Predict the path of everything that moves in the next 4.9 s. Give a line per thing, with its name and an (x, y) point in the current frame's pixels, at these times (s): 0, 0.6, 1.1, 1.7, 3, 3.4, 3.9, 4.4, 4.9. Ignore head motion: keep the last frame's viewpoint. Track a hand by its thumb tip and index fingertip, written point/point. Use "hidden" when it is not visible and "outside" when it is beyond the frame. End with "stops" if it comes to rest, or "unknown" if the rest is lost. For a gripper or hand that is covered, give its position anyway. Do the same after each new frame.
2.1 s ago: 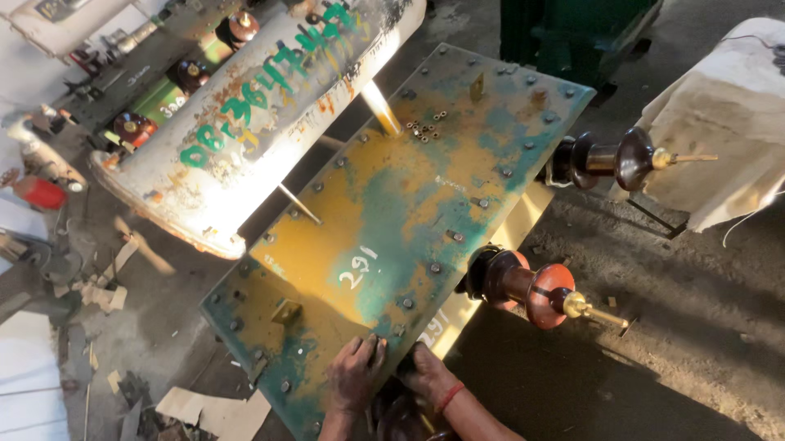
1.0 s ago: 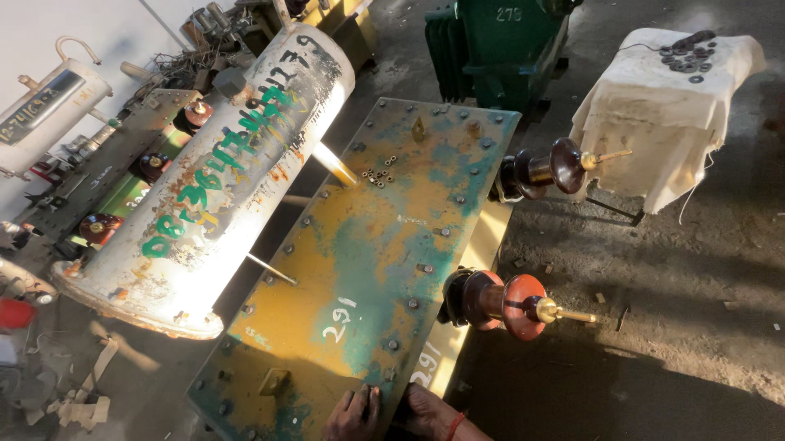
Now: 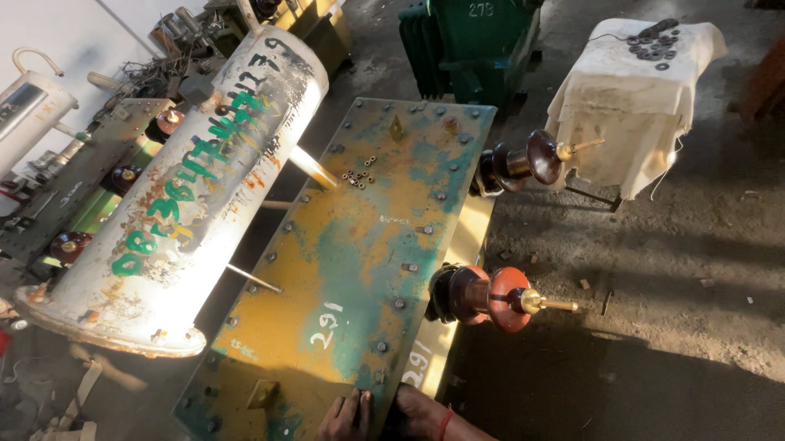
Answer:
left hand: (365, 395)/(358, 391) (367, 398)/(359, 393) (365, 395)/(358, 391) (367, 401)/(360, 399) (362, 394)/(353, 389) (362, 392)/(354, 388) (387, 419)/(410, 421) (420, 413)/(432, 411) (394, 341)/(382, 340)
right hand: (372, 384)/(364, 391) (376, 387)/(366, 393) (377, 389)/(365, 393) (375, 392)/(368, 403) (373, 386)/(367, 400) (380, 379)/(367, 392) outside outside/(424, 434) (400, 345)/(396, 344)

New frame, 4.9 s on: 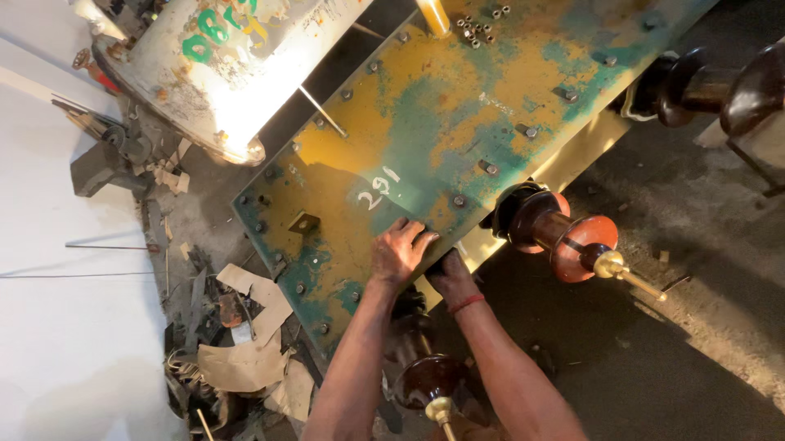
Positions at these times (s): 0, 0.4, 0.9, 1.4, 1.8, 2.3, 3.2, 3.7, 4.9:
left hand: (435, 233)/(424, 226) (429, 228)/(421, 231) (429, 229)/(420, 225) (428, 227)/(418, 221) (429, 228)/(420, 226) (430, 229)/(422, 224) (430, 230)/(415, 239) (430, 228)/(416, 236) (429, 232)/(418, 226)
right hand: (440, 233)/(436, 230) (440, 240)/(434, 233) (440, 235)/(432, 230) (435, 237)/(426, 232) (435, 234)/(429, 231) (438, 234)/(429, 231) (434, 246)/(424, 242) (435, 239)/(423, 237) (439, 239)/(430, 237)

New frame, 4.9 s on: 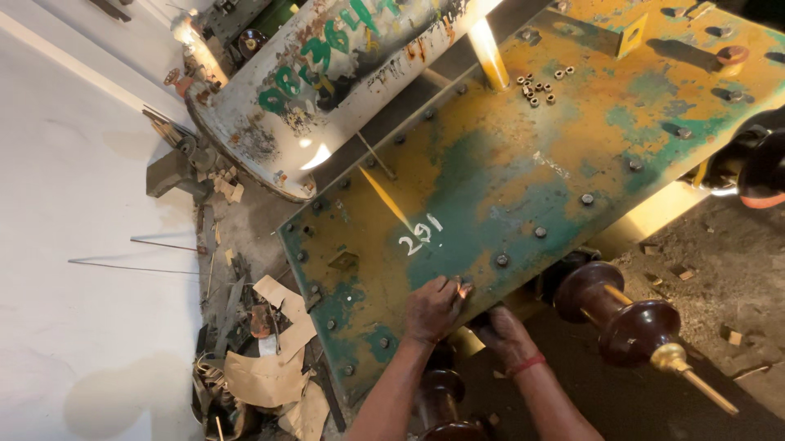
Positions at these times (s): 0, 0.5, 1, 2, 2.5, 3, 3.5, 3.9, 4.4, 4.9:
left hand: (468, 289)/(458, 280) (468, 285)/(458, 281) (470, 288)/(459, 283) (493, 308)/(503, 304) (497, 219)/(493, 228) (528, 207)/(523, 204) (529, 203)/(520, 204) (528, 204)/(519, 210) stops
right hand: (477, 291)/(467, 287) (476, 290)/(463, 286) (474, 284)/(465, 287) (503, 332)/(506, 313) (521, 285)/(514, 283) (507, 265)/(498, 260) (507, 266)/(501, 258) (509, 257)/(499, 256) stops

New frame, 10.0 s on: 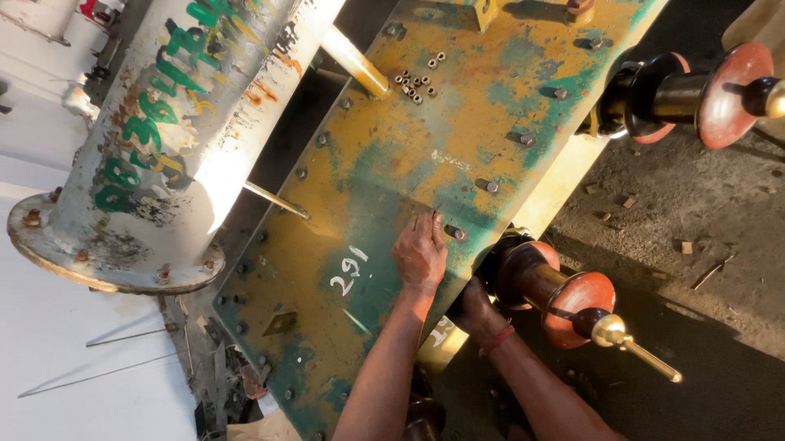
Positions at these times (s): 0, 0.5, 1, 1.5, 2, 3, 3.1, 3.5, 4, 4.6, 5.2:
left hand: (438, 215)/(431, 222) (438, 216)/(432, 215) (438, 216)/(430, 221) (438, 215)/(431, 221) (438, 215)/(430, 223) (437, 215)/(431, 219) (437, 216)/(431, 220) (436, 214)/(431, 218) (437, 215)/(431, 219) (439, 213)/(433, 219) (445, 308)/(448, 295)
right hand: (451, 267)/(434, 269) (452, 265)/(436, 268) (442, 270)/(433, 275) (448, 263)/(433, 267) (440, 263)/(429, 270) (442, 263)/(427, 272) (448, 265)/(429, 268) (447, 261)/(429, 265) (448, 260)/(428, 266) (439, 258)/(424, 261) (467, 358)/(460, 330)

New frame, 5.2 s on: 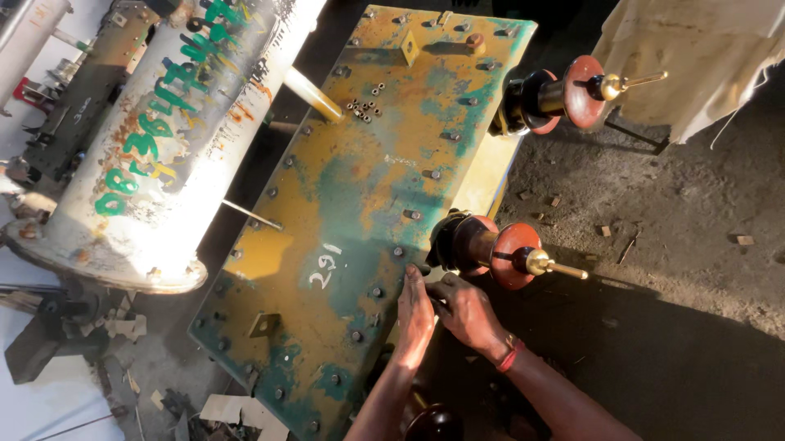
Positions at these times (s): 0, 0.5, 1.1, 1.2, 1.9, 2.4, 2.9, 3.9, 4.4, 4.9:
left hand: (413, 272)/(415, 270) (409, 237)/(402, 234) (423, 212)/(416, 209) stops
right hand: (436, 306)/(427, 283) (430, 244)/(423, 236) (429, 228)/(428, 228) (431, 227)/(428, 224) (433, 227)/(432, 229) (435, 228)/(423, 225) (434, 226)/(421, 222) (431, 235)/(412, 233) stops

